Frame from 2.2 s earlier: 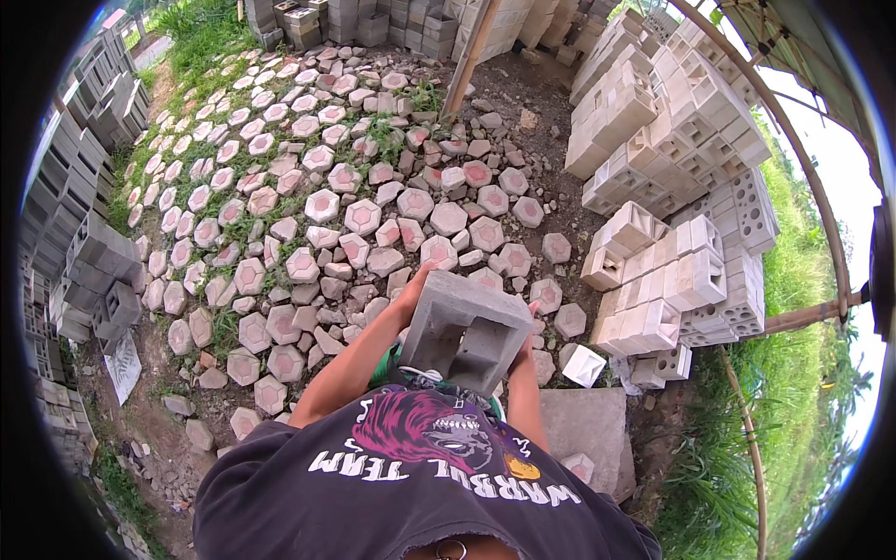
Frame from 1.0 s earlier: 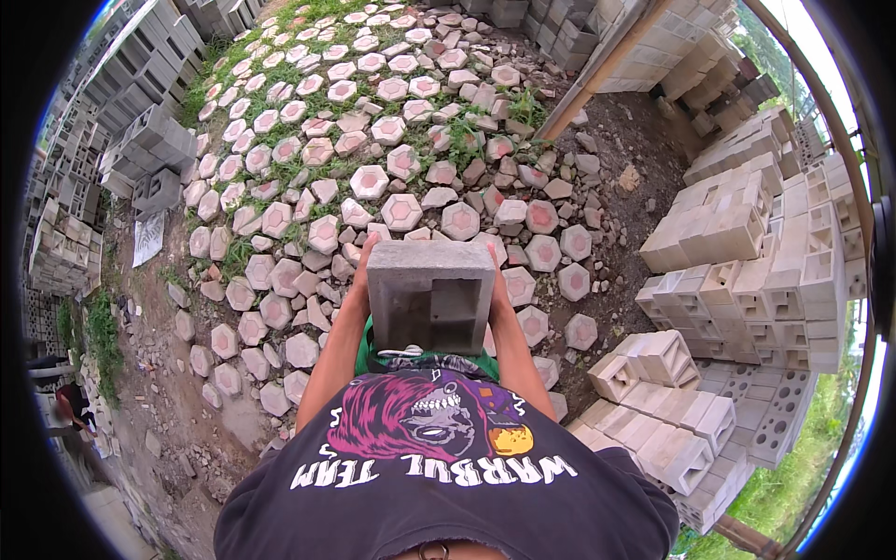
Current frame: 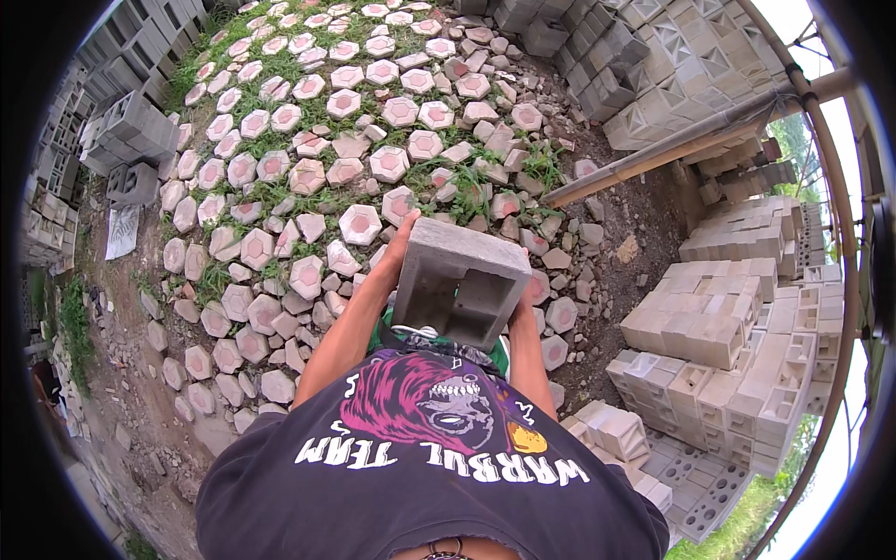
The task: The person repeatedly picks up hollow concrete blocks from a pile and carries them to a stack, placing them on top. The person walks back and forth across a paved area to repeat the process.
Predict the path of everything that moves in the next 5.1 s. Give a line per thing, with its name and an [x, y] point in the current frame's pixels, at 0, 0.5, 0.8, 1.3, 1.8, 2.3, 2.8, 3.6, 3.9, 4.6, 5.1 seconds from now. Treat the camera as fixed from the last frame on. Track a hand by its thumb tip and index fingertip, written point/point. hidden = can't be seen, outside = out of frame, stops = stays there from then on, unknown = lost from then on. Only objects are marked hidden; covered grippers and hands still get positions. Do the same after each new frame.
grey hollow concrete block with square recesses: [461, 283] [455, 195] [462, 171] [470, 91] [463, 47] [479, 10] [527, 19] [564, 13] [569, 3] [560, 12] [562, 28]
left hand: [415, 210]/[439, 231] [386, 155]/[408, 159] [391, 137]/[416, 140] [431, 51]/[447, 63] [443, 12]/[460, 25] outside outside/[523, 9] outside/[561, 4] outside [530, 13]/[538, 20] [537, 27]/[543, 35]
right hand: [525, 251]/[495, 248] [500, 140]/[472, 151] [500, 127]/[476, 139] [520, 80]/[495, 80] [516, 50]/[494, 52] [521, 4]/[504, 9] [559, 34]/[550, 33] [592, 32]/[583, 34] [594, 15]/[584, 17] [569, 17]/[562, 25] [572, 29]/[566, 39]

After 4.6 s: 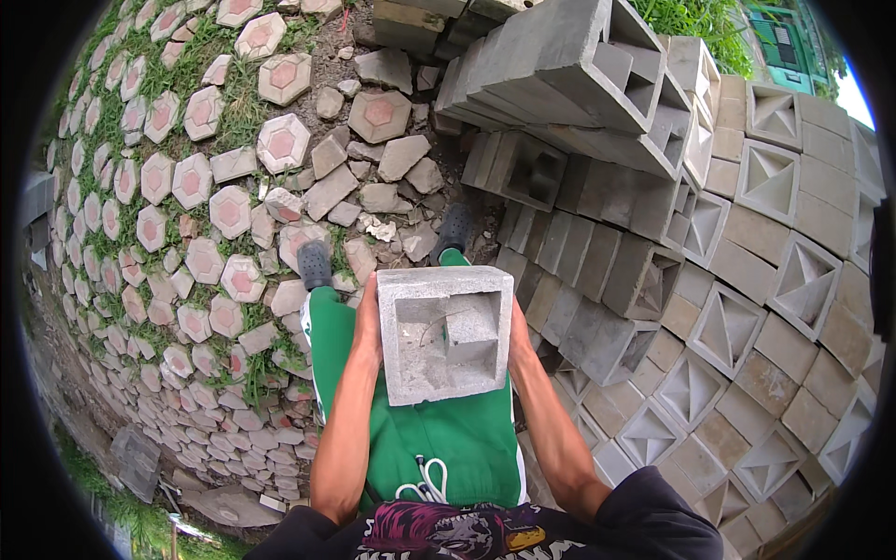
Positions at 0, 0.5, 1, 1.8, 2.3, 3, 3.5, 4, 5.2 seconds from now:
grey hollow concrete block with square recesses: [445, 333] [515, 233] [519, 194] [534, 187] [530, 187] [543, 177] [540, 178] [548, 180] [548, 180]
left hand: [372, 275]/[400, 280] [478, 182]/[486, 196] [482, 148]/[483, 161] [510, 184]/[494, 169] [503, 188]/[495, 166] [517, 181]/[515, 151] [521, 180]/[500, 166] [475, 256]/[463, 257] [220, 351]/[222, 358]
right hand: [509, 287]/[483, 283] [558, 221]/[532, 223] [545, 193]/[541, 195] [542, 218]/[549, 230] [528, 220]/[529, 219] [546, 208]/[543, 207] [552, 203]/[535, 207] [517, 200]/[493, 211] [258, 317]/[272, 312]

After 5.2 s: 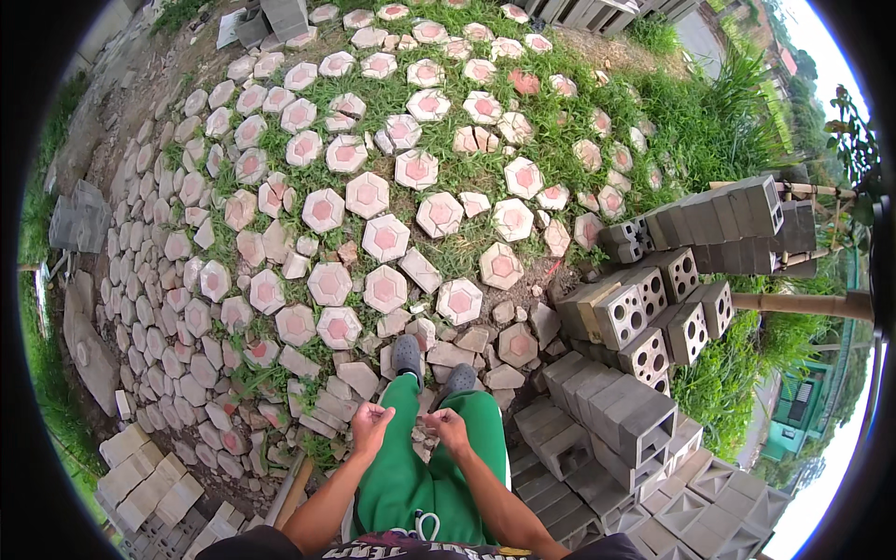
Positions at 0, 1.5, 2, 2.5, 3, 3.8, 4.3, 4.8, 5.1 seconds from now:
left hand: [391, 411]/[383, 412] [327, 132]/[320, 142] [257, 119]/[250, 141] [222, 105]/[220, 124] [203, 45]/[199, 61] [133, 69]/[143, 68] [121, 106]/[125, 99] [101, 120]/[102, 115] [93, 119]/[92, 117]
right hand: [426, 414]/[432, 418] [354, 121]/[354, 124] [282, 82]/[289, 87] [228, 74]/[241, 72] [215, 24]/[220, 26] [157, 53]/[160, 56] [130, 86]/[138, 79] [103, 102]/[104, 104] [103, 95]/[103, 96]

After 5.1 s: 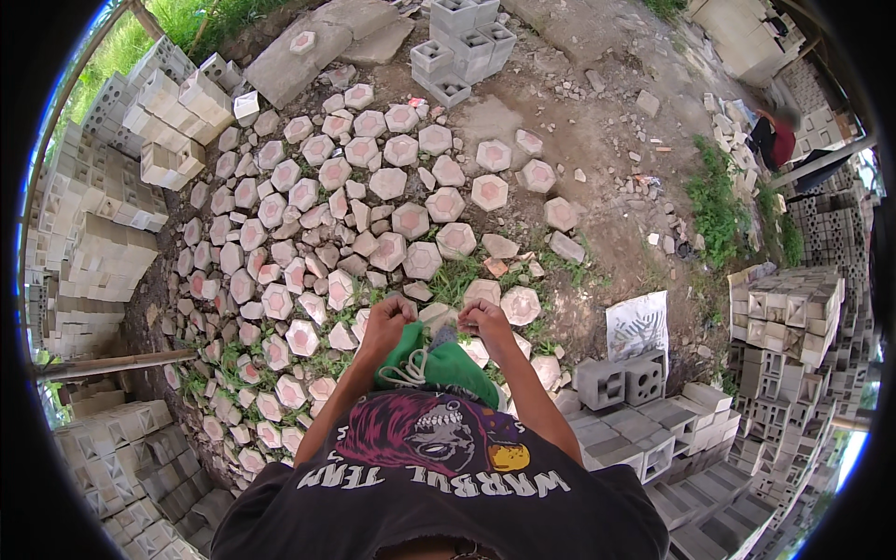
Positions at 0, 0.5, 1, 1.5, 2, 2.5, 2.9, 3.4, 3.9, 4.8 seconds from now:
left hand: [404, 315]/[407, 315] [424, 211]/[429, 215] [401, 127]/[405, 130] [397, 92]/[402, 92] [436, 52]/[441, 52] [445, 31]/[449, 31] [429, 15]/[432, 16] [421, 74]/[420, 78] [444, 98]/[431, 98] [441, 99]/[435, 98]
right hand: [469, 312]/[466, 313] [481, 245]/[476, 242] [459, 130]/[459, 128] [451, 98]/[450, 97] [494, 47]/[492, 45] [486, 43]/[486, 41] [479, 21]/[476, 19] [466, 79]/[465, 84] [466, 90]/[472, 88] [466, 96]/[467, 97]

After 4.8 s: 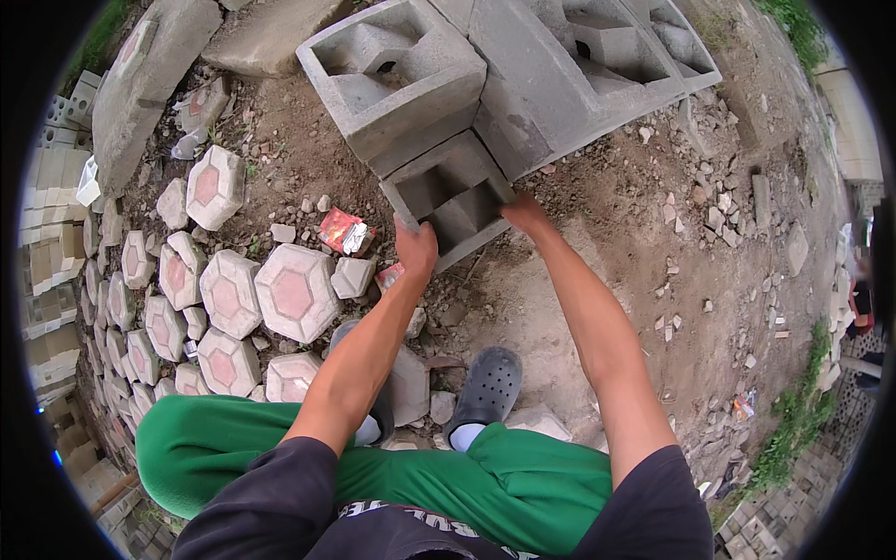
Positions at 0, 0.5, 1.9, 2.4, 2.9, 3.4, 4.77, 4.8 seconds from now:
grey hollow concrete block with curved recesses: [451, 200] [443, 225] [446, 243] [450, 245] [465, 261] [476, 279] hidden hidden
left hand: [424, 226]/[407, 209] [420, 251]/[405, 232] [377, 222]/[389, 220] [376, 220]/[393, 217] [383, 226]/[426, 226] [397, 251]/[428, 258] unknown
right hand: [505, 211]/[507, 205] [495, 236]/[500, 225] [445, 152]/[460, 153] [451, 172]/[448, 173] [491, 200]/[480, 183] [531, 219]/[504, 229] unknown

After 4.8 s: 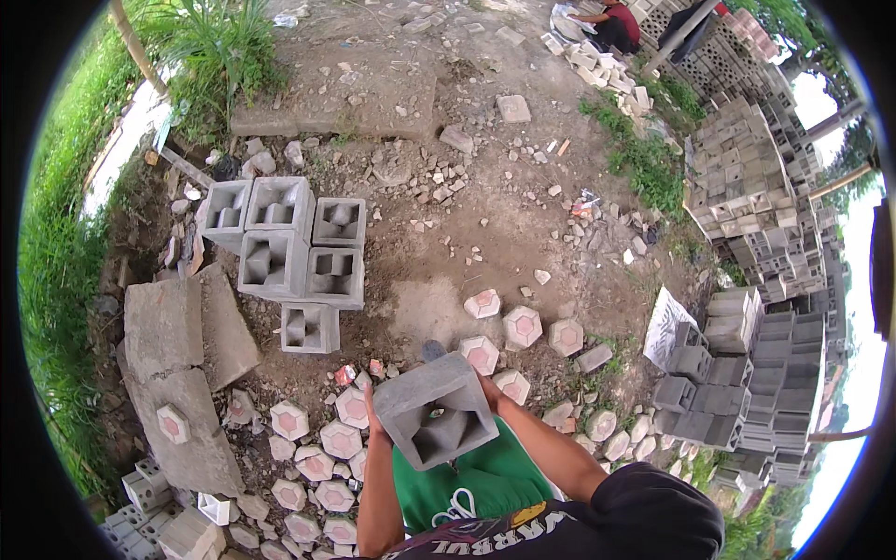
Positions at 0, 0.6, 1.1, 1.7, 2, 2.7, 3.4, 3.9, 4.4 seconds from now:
grey hollow concrete block with curved recesses: [435, 410] [505, 432] [578, 441] [622, 490] [625, 511] [636, 508] [655, 536] [654, 557] [676, 553]
left hand: [363, 385]/[393, 380] [487, 376]/[506, 391] [593, 385]/[600, 405] [665, 457]/[648, 475] [669, 486]/[647, 500] [669, 486]/[653, 498] [684, 520]/[670, 529] [677, 552]/[661, 558] [695, 549]/[681, 554]
right hand: [471, 363]/[451, 377] [559, 419]/[531, 414] [623, 440]/[595, 433] [633, 520]/[627, 499] [626, 537]/[626, 521] [637, 538]/[632, 523] outside/[649, 547] unknown

